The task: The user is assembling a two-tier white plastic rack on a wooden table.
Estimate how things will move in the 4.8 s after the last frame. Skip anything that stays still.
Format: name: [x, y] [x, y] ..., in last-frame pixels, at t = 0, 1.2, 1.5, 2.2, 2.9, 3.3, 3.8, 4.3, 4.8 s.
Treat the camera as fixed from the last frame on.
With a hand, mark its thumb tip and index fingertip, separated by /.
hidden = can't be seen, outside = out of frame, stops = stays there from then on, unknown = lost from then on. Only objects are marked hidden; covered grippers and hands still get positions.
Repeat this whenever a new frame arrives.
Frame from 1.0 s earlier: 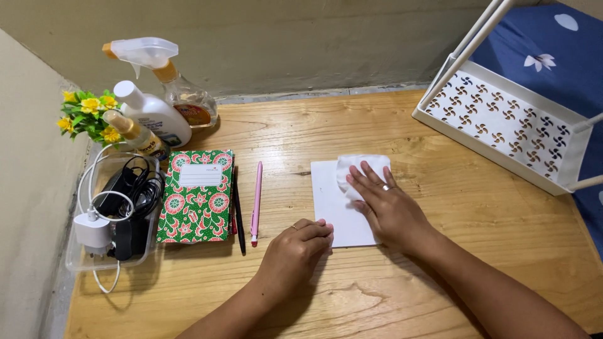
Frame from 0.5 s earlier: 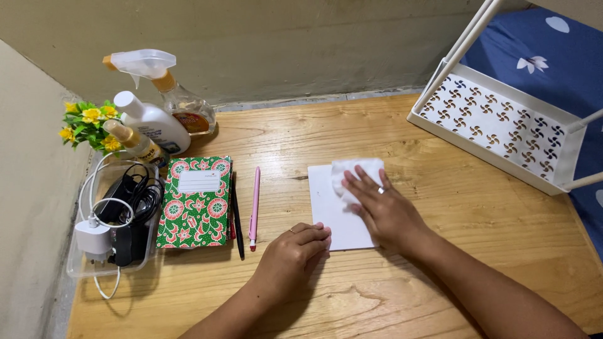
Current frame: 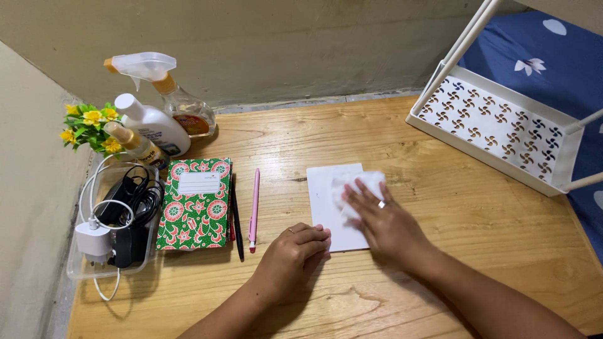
white cleaning wipe: [359, 195] [357, 196] [337, 221] [350, 202] [355, 198] [347, 201] [339, 216] [338, 217] [334, 225]
left hand: [327, 254]/[330, 245] [317, 246]/[311, 207] [320, 250]/[310, 212] [320, 251]/[312, 209] [321, 251]/[311, 208] [321, 252]/[311, 208] [321, 250]/[311, 210] [320, 252]/[313, 208] [319, 250]/[311, 217]
right hand: [350, 219]/[341, 194] [351, 227]/[337, 198] [336, 256]/[324, 224] [345, 233]/[332, 205] [345, 228]/[337, 198] [338, 232]/[326, 203] [335, 248]/[324, 218] [334, 249]/[323, 217] [331, 259]/[318, 225]

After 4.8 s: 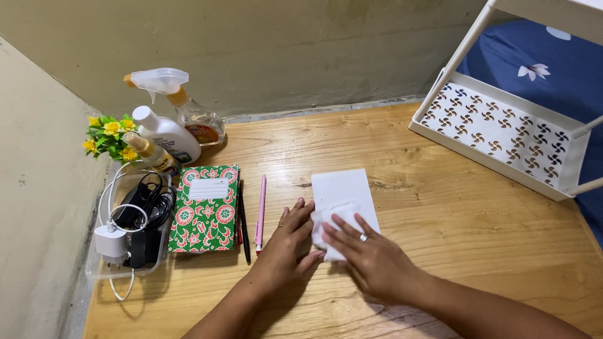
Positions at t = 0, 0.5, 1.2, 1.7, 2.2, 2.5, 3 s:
white cleaning wipe: [336, 230] [340, 238] [375, 201] [410, 188] stops
left hand: [323, 256]/[315, 223] [323, 256]/[316, 214] [325, 254]/[316, 211] [324, 253]/[315, 211] [325, 250]/[317, 220] [325, 247]/[317, 223] [323, 241]/[322, 228]
right hand: [334, 264]/[321, 231] [335, 276]/[327, 239] [361, 227]/[356, 204] [368, 223]/[377, 209] [361, 225]/[377, 211] [360, 220]/[376, 205] [372, 213]/[376, 200]

